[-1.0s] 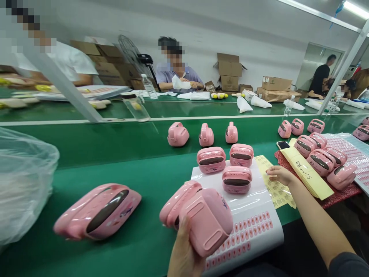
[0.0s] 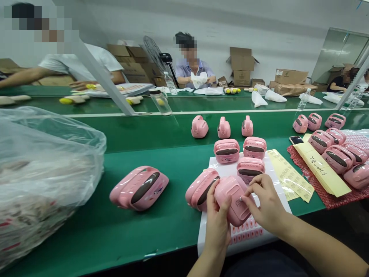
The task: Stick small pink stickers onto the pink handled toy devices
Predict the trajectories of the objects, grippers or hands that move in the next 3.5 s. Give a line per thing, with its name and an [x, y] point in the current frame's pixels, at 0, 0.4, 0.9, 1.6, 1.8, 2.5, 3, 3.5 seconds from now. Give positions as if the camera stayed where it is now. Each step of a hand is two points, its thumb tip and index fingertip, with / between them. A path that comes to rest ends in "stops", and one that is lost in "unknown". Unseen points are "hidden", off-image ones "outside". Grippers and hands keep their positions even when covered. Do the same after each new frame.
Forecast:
pink handled toy device: [233, 200] [229, 204] [230, 205] [235, 206] [234, 205] [216, 207] [253, 229] [253, 230]
left hand: [227, 191]/[218, 180] [204, 198]/[212, 184] [213, 200]/[224, 188] [220, 204]/[232, 190] [220, 205]/[232, 191] [192, 213]/[199, 195] [243, 258]/[239, 209] [243, 260]/[245, 217]
right hand: [245, 195]/[244, 197] [266, 226]/[258, 219] [262, 212]/[270, 196] [254, 202]/[260, 197] [254, 205]/[257, 200] [263, 235]/[255, 224] [261, 219]/[255, 190] [260, 215]/[250, 191]

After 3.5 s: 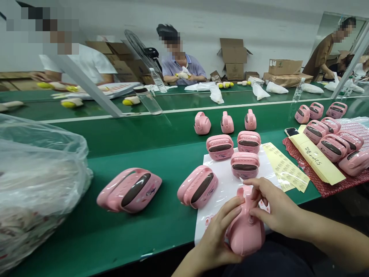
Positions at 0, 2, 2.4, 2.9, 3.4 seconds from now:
pink handled toy device: [246, 225] [241, 205] [243, 210] [249, 220] [248, 219]
right hand: [253, 209]/[241, 186] [259, 208]/[259, 189] [256, 211]/[258, 188] [253, 206]/[256, 186] [256, 204]/[255, 183]

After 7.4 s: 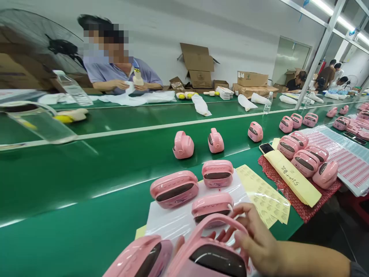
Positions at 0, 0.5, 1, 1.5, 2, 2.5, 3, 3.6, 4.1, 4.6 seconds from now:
pink handled toy device: [210, 252] [205, 270] outside outside outside outside outside outside outside outside
right hand: [239, 219]/[235, 206] [263, 186]/[264, 188] [262, 194]/[266, 196] outside outside outside outside/[232, 264] outside/[224, 276] outside/[226, 274] outside

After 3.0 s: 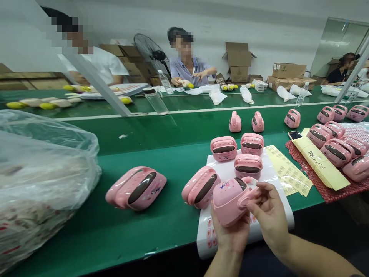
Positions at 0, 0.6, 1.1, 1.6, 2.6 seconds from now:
pink handled toy device: [234, 201] [232, 202] [234, 203] [207, 207] [247, 220]
left hand: [220, 198]/[228, 184] [218, 202]/[229, 188] [220, 202]/[230, 187] [183, 208]/[193, 190] [248, 244]/[237, 206]
right hand: [250, 201]/[259, 185] [249, 198]/[253, 189] [254, 200]/[256, 181] [254, 228]/[247, 215] [249, 213]/[246, 187]

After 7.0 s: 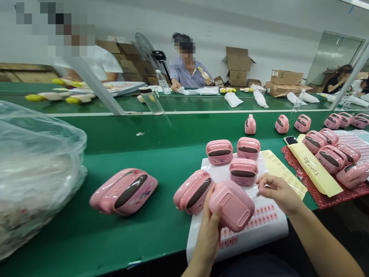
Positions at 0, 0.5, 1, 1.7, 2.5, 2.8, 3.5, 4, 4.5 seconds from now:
pink handled toy device: [232, 205] [232, 206] [229, 207] [198, 219] [220, 214] [219, 214] [213, 218] [190, 225] [236, 236]
left hand: [217, 200]/[213, 185] [220, 201]/[212, 187] [211, 198]/[214, 188] [172, 221]/[190, 201] [203, 213]/[216, 195] [203, 215]/[217, 195] [188, 218]/[203, 201] [169, 254]/[168, 208] [239, 266]/[228, 221]
right hand: [258, 188]/[262, 190] [236, 204]/[241, 203] [249, 193]/[249, 197] [240, 244]/[233, 234] [235, 209]/[247, 194] [235, 209]/[247, 196] [249, 207]/[254, 190] [239, 236]/[235, 225] [243, 230]/[232, 199]

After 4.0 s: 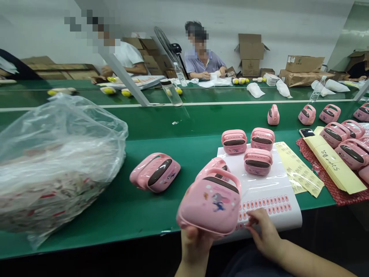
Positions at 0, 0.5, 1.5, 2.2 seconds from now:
pink handled toy device: [210, 204] [252, 219] stops
left hand: [194, 226]/[191, 187] [253, 245]/[245, 205] [256, 244]/[242, 200] [256, 240]/[246, 200]
right hand: [253, 219]/[249, 209] [259, 214]/[248, 185] [256, 206]/[250, 184] [261, 199]/[253, 182]

